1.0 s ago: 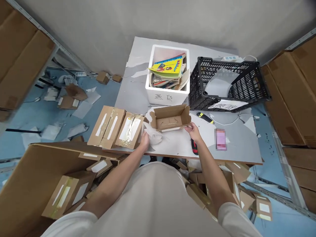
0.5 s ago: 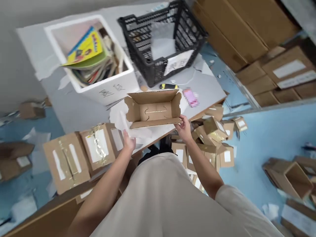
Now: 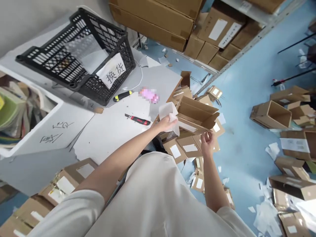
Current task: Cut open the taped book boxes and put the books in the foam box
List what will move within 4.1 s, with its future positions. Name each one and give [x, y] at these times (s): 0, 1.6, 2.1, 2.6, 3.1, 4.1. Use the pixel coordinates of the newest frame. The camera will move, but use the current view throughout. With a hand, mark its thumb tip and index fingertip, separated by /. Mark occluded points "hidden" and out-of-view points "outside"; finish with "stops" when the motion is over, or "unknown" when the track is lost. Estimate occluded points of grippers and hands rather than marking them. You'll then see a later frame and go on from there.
white foam wrapping sheet: [169, 117] [168, 129] stops
small taped cardboard box: [69, 181] [79, 178] [104, 143] [106, 142] [103, 141] [106, 142]
left hand: [178, 122]/[175, 117] [72, 203]/[69, 202] [91, 166]/[83, 162] [97, 164]/[89, 161] [92, 163]/[91, 160] [104, 164]/[105, 161]
right hand: [202, 135]/[207, 129] [80, 160]/[84, 154] [117, 140]/[121, 134] [119, 139]/[119, 130] [114, 134]/[115, 130] [121, 138]/[120, 134]

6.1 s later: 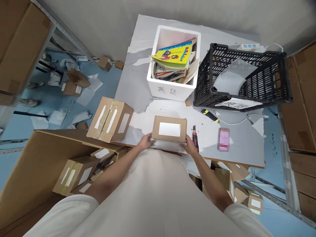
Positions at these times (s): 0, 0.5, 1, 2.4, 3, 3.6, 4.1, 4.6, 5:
red and black utility knife: [195, 138] [195, 138] [195, 135] [163, 128] [180, 129] [205, 134] [198, 141] [198, 141] [200, 146]
left hand: [155, 141]/[156, 134] [156, 126]/[155, 130] [160, 136]/[165, 133] [159, 136]/[163, 134] [160, 136]/[164, 134] [160, 137]/[164, 134] [169, 142]/[171, 118] [169, 137]/[170, 117] [169, 137]/[169, 117]
right hand: [181, 143]/[183, 132] [186, 130]/[184, 135] [191, 137]/[197, 134] [172, 132]/[161, 127] [186, 134]/[178, 129] [208, 142]/[207, 130] [195, 144]/[198, 133] [197, 144]/[192, 133] [201, 154]/[200, 142]

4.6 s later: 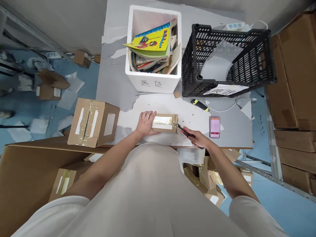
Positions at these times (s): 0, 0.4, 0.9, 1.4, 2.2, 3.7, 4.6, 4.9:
small taped cardboard box: [161, 122] [162, 121] [157, 116] [156, 116] [158, 119] [156, 119] [160, 122] [160, 121]
red and black utility knife: [186, 132] [190, 137] [171, 122] [171, 137] [182, 133] [183, 128] [179, 133] [174, 129]
left hand: [159, 132]/[157, 111] [159, 132]/[156, 111] [152, 130]/[147, 119] [151, 104]/[150, 96] [154, 132]/[153, 109] [150, 132]/[136, 112] [147, 134]/[146, 127] [150, 126]/[144, 119]
right hand: [187, 135]/[182, 125] [192, 144]/[190, 132] [167, 123]/[170, 119] [170, 137]/[171, 134] [180, 136]/[183, 124] [179, 129]/[181, 126] [177, 134]/[180, 131] unknown

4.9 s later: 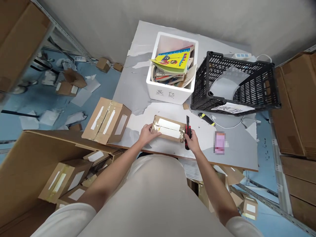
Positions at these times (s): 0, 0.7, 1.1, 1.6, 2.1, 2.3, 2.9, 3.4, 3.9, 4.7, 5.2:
red and black utility knife: [182, 139] [172, 128] [176, 133] [198, 138] [188, 140] [187, 145] [189, 155] [179, 131] [176, 146] [189, 138] [184, 134]
left hand: [159, 133]/[154, 126] [161, 137]/[165, 136] [159, 137]/[165, 137] [162, 138]/[164, 132] [162, 138]/[163, 117] [162, 138]/[162, 118] [163, 137]/[161, 117] [158, 145]/[156, 134] [161, 110]/[160, 109] [165, 139]/[166, 116] [166, 136]/[166, 116]

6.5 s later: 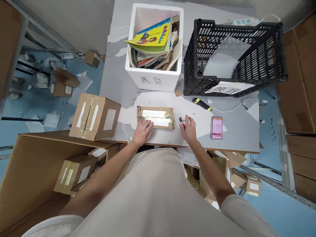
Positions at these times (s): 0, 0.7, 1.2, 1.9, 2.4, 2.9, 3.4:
small taped cardboard box: [156, 118] [157, 116] [155, 116] [153, 116] [151, 123] [149, 118] [152, 118]
red and black utility knife: [182, 123] [185, 138] stops
left hand: [152, 131]/[154, 124] [153, 135]/[154, 125] [140, 127]/[144, 110] [152, 130]/[149, 123] [144, 137]/[141, 117] [145, 131]/[135, 112] [147, 130]/[137, 112]
right hand: [180, 126]/[184, 116] [165, 99]/[167, 101] [166, 129]/[163, 125] [162, 123]/[162, 122] [170, 125]/[169, 123] [159, 125]/[159, 110] [153, 124]/[166, 115]

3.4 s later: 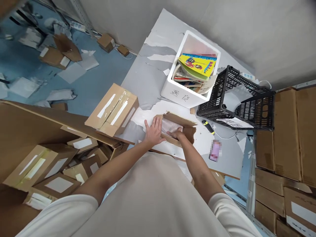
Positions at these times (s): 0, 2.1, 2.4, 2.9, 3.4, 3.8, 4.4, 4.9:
pink illustrated book: hidden [197, 141] [198, 135] [193, 141] [198, 149] [190, 142] [197, 149] [192, 136]
white foam wrapping sheet: [170, 128] [145, 124] [145, 129] [148, 135] stops
left hand: [166, 139]/[162, 120] [136, 132]/[135, 128] [149, 136]/[137, 125] [177, 154]/[179, 148] [177, 150]/[181, 145] [172, 150]/[181, 149] [175, 151]/[179, 146] [167, 142]/[176, 143]
right hand: [168, 134]/[180, 129] [213, 152]/[210, 146] [211, 151]/[211, 140] [211, 138]/[209, 130] [236, 136]/[215, 123] [214, 134]/[214, 129] [226, 141]/[221, 128] [218, 132]/[214, 129]

